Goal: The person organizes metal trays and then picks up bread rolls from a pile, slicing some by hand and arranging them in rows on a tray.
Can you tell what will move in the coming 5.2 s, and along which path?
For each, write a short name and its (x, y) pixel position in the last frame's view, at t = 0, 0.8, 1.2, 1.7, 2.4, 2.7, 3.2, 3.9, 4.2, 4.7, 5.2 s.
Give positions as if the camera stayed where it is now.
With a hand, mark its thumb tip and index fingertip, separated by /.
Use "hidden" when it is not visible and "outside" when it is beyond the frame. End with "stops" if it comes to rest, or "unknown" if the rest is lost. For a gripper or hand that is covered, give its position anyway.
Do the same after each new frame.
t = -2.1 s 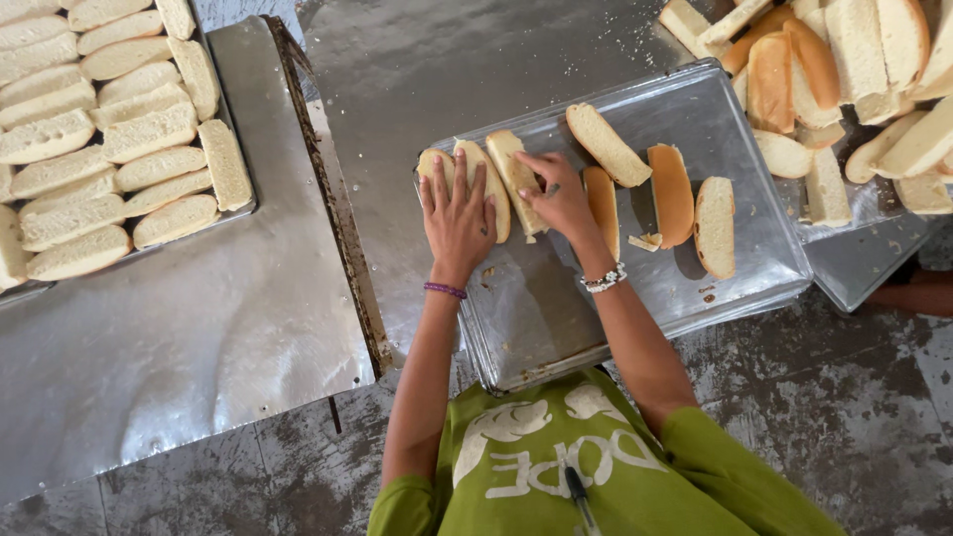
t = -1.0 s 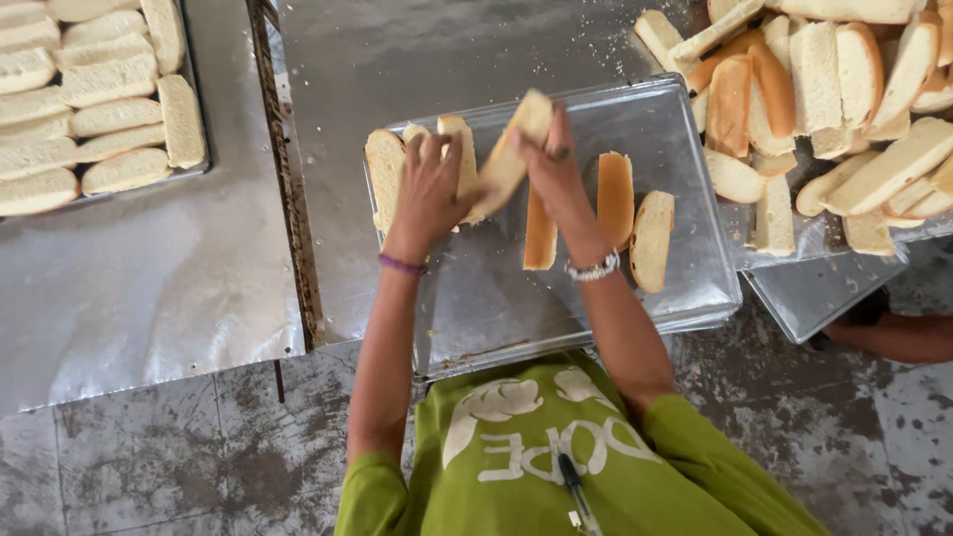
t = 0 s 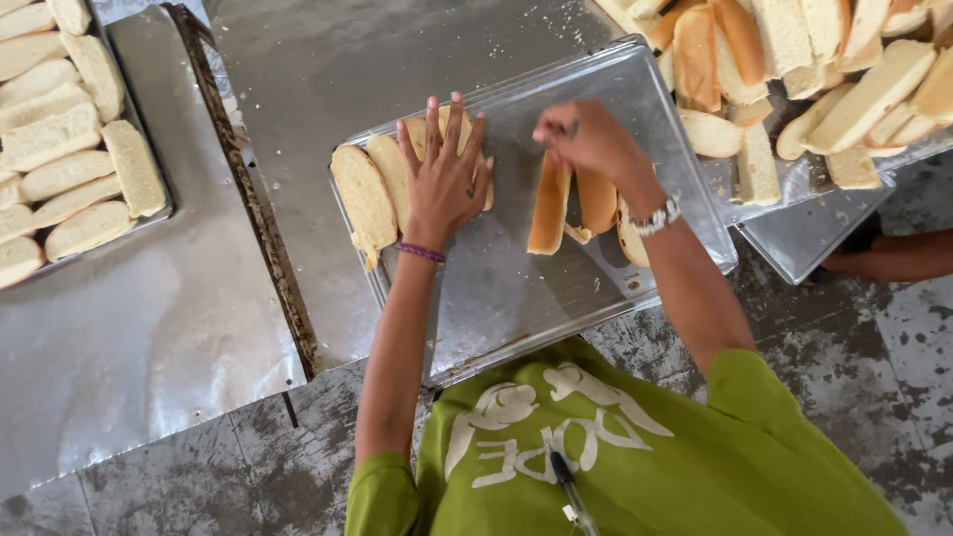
thick bread slice: (549, 201) (488, 145) (493, 138) (493, 145) (487, 156) (493, 131) stops
flat bread slice with brown crust: (597, 201) (597, 201) (597, 201) (597, 201) (517, 134) (510, 119) stops
oval bread slice: (633, 238) (633, 238) (633, 238) (633, 238) (633, 238) (633, 238) (668, 204) (587, 107) (619, 88) stops
oval bread slice with golden crust: (695, 58) (695, 58) (695, 58) (695, 58) (695, 58) (695, 58) (695, 58) (695, 58) (700, 29) (652, 57) (633, 88)
left hand: (486, 165)/(479, 115) (506, 177)/(468, 110) (511, 177)/(465, 106) (507, 183)/(470, 113) (500, 193)/(480, 105) (496, 188)/(506, 116) (496, 187)/(507, 117) (559, 143)/(551, 85) (569, 148)/(558, 91) stops
right hand: (524, 143)/(536, 138) (492, 154)/(498, 109) (500, 154)/(503, 112) (592, 146)/(621, 123) (529, 127)/(526, 94) (545, 121)/(559, 91) (637, 182)/(627, 173) (550, 118)/(559, 116) (672, 64)/(686, 45) (650, 78)/(671, 37) (642, 104)/(647, 76)

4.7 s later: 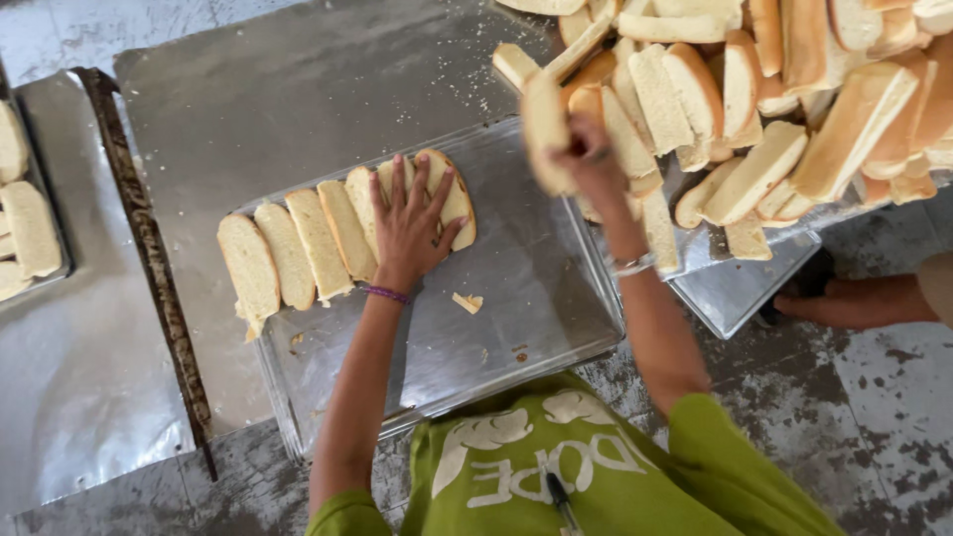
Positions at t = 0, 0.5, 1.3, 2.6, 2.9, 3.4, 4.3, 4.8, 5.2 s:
oval bread slice with golden crust: (546, 134) (513, 166) (489, 195) (510, 163) (510, 163) (510, 175) (495, 177) stops
left hand: (465, 216)/(449, 167) (465, 215)/(449, 165) (467, 225)/(449, 175) (416, 209)/(391, 170) (416, 210)/(396, 171) (485, 220)/(462, 166) (368, 237)/(349, 203) (381, 240)/(355, 206) (452, 221)/(428, 174)
right hand: (545, 152)/(561, 117) (526, 181)/(527, 157) (509, 208)/(503, 178) (473, 248)/(462, 206) (456, 258)/(442, 220) (525, 190)/(523, 155) (397, 261)/(386, 220) (397, 257)/(386, 214) (502, 191)/(494, 154)

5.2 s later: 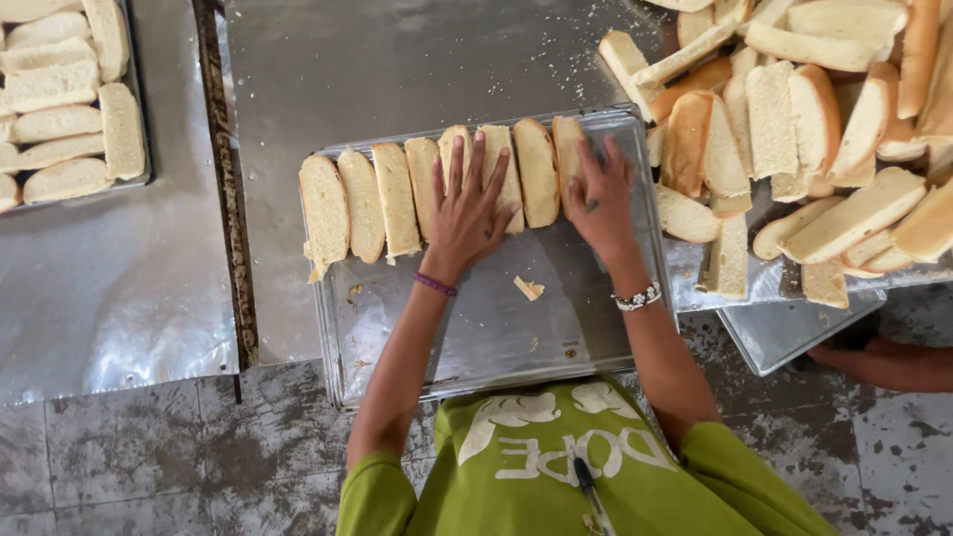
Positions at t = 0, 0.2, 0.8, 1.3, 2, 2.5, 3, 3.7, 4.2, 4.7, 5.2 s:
oval bread slice with golden crust: (570, 161) (574, 156) (604, 144) stops
rectangular bread slice: hidden hidden (693, 143) (662, 219) (624, 141) (628, 156) stops
pale thick bread slice: hidden hidden hidden hidden hidden hidden (626, 180) (628, 235) (675, 225) (686, 211) (708, 211)
left hand: (515, 201)/(502, 148) (527, 196)/(520, 144) (595, 195)/(587, 162) (587, 210)/(592, 182) (588, 177)/(574, 124) (597, 187)/(597, 144) (622, 192)/(618, 178) (622, 242)/(613, 203) (695, 271)/(695, 220) (701, 268)/(713, 240) (729, 242)/(729, 209)
right hand: (569, 179)/(571, 139) (569, 180)/(574, 145) (665, 175)/(669, 151) (639, 213)/(635, 186) (607, 152)/(631, 129) (793, 61)/(807, 46) (654, 213)/(669, 184) (748, 183)/(746, 155) (741, 278)/(740, 273) outside (921, 84)/outside

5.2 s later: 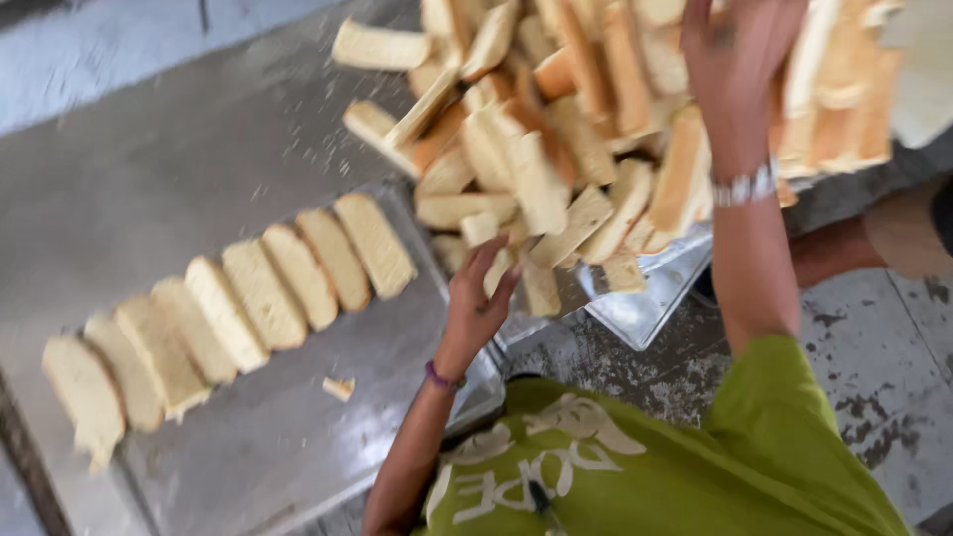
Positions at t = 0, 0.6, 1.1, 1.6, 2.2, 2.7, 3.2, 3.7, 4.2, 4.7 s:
pale thick bread slice: (485, 246) (504, 245) (520, 244) stops
rounded bread slice: hidden (469, 214) (433, 193) (399, 185) (423, 212) (441, 213) stops
wide flat bread slice: (539, 182) (539, 182) (539, 182) (539, 182) (553, 150) (594, 182) (432, 361) (191, 453) (183, 441) (174, 421)
thick rectangular bread slice: hidden hidden hidden hidden hidden (588, 106) (454, 260) (270, 404) (249, 403) (242, 406)
left hand: (513, 270)/(505, 238) (413, 246)/(403, 224) (432, 227)/(400, 182) (334, 245)/(293, 207) (426, 217)/(421, 190) (559, 158)/(550, 153) (440, 355)/(423, 314) (205, 443)/(188, 440) (191, 437)/(184, 432) (222, 430)/(194, 401)
right hand: (626, 79)/(655, 31) (482, 229)/(484, 210) (442, 195)/(449, 169) (385, 234)/(378, 191) (536, 165)/(558, 115) (596, 181)/(598, 130) (474, 299)/(465, 258) (285, 410)/(293, 371) (268, 405)/(273, 365) (258, 410)/(263, 366)

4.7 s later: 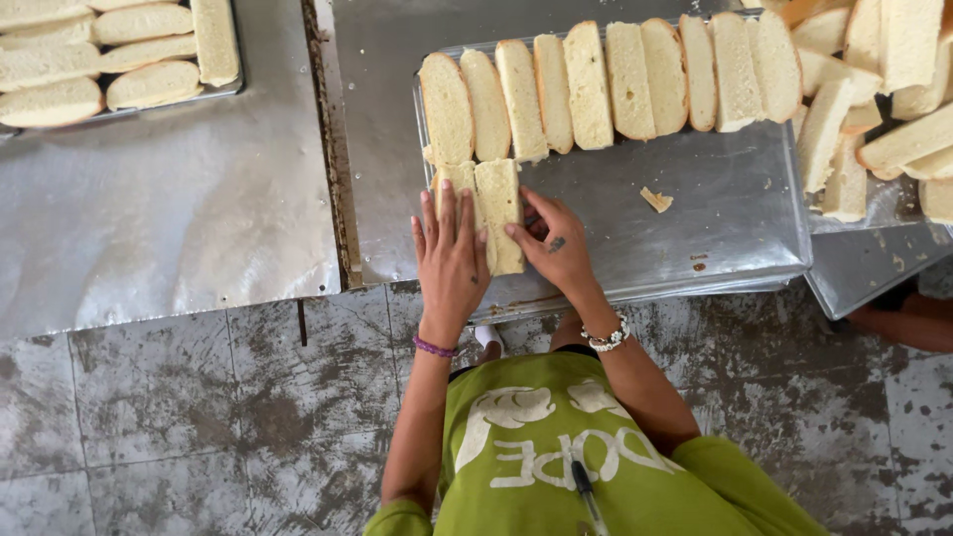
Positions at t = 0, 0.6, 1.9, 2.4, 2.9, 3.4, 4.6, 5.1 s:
wide flat bread slice: (454, 201) (490, 254) stops
thick rectangular bread slice: (500, 216) (532, 243) stops
bread roll slice: hidden hidden (732, 185) (560, 224) (588, 234) stops
rectangular bread slice: hidden hidden (784, 181) (595, 223) (593, 224) (629, 218) stops
small oval bread slice: hidden hidden hidden hidden hidden hidden (843, 226) (766, 192)
pale rectangular bread slice: hidden hidden hidden hidden hidden hidden (800, 260) (756, 234)
left hand: (478, 232)/(463, 193) (685, 206)/(690, 161) (710, 188)/(684, 146) (568, 255)/(556, 207) (558, 254)/(548, 207) (754, 247)/(764, 214) (618, 264)/(585, 227) (613, 256)/(593, 226)
right hand: (505, 229)/(522, 187) (803, 168)/(809, 149) (733, 195)/(733, 154) (577, 233)/(595, 210) (583, 226)/(610, 210) (905, 157)/(910, 149) (682, 218)/(686, 169) (639, 246)/(647, 212)

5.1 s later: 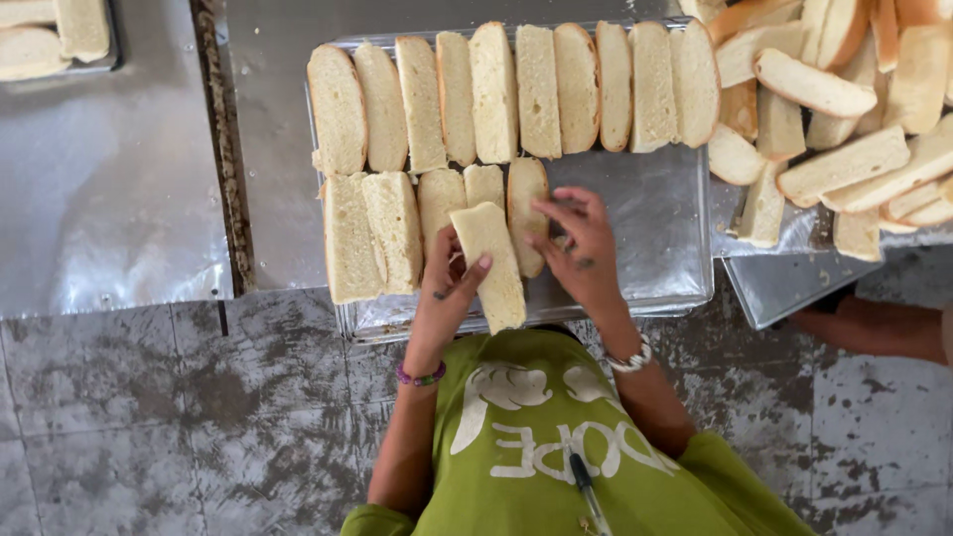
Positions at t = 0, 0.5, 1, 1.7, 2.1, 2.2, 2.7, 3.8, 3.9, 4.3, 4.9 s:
small oval bread slice: (527, 216) (596, 212) (711, 188) stops
pale rectangular bread slice: (490, 266) (602, 226) (630, 210) stops
short oval bread slice: (731, 153) (731, 153) (735, 147) (645, 216) (669, 200) stops
slim bread slice: (815, 83) (815, 83) (815, 83) (815, 83) (815, 83) (793, 92) (646, 229) (635, 223) stops
long rectangular bread slice: (782, 122) (782, 122) (782, 122) (782, 122) (782, 122) (782, 122) (782, 122) (689, 220) stops
bread roll slice: (756, 52) (756, 52) (756, 52) (756, 52) (756, 52) (756, 52) (756, 52) (756, 52) (756, 52) (756, 52) (809, 119)
left hand: (493, 255)/(479, 222) (560, 257)/(553, 216) (585, 251)/(566, 205) (599, 280)/(580, 208) (605, 286)/(582, 211) (610, 284)/(589, 210) (615, 279)/(617, 208) (633, 282)/(643, 212) (632, 282)/(645, 211) (638, 280)/(650, 207) (690, 220)/(666, 176)
right hand: (524, 245)/(534, 210) (582, 220)/(600, 193) (733, 155)/(744, 128) (613, 216)/(634, 193) (788, 121)/(789, 100) (813, 105)/(816, 83) (645, 246)/(654, 222) (665, 268)/(682, 245) (662, 266)/(677, 243) (677, 259)/(683, 237) (791, 146)/(796, 123)

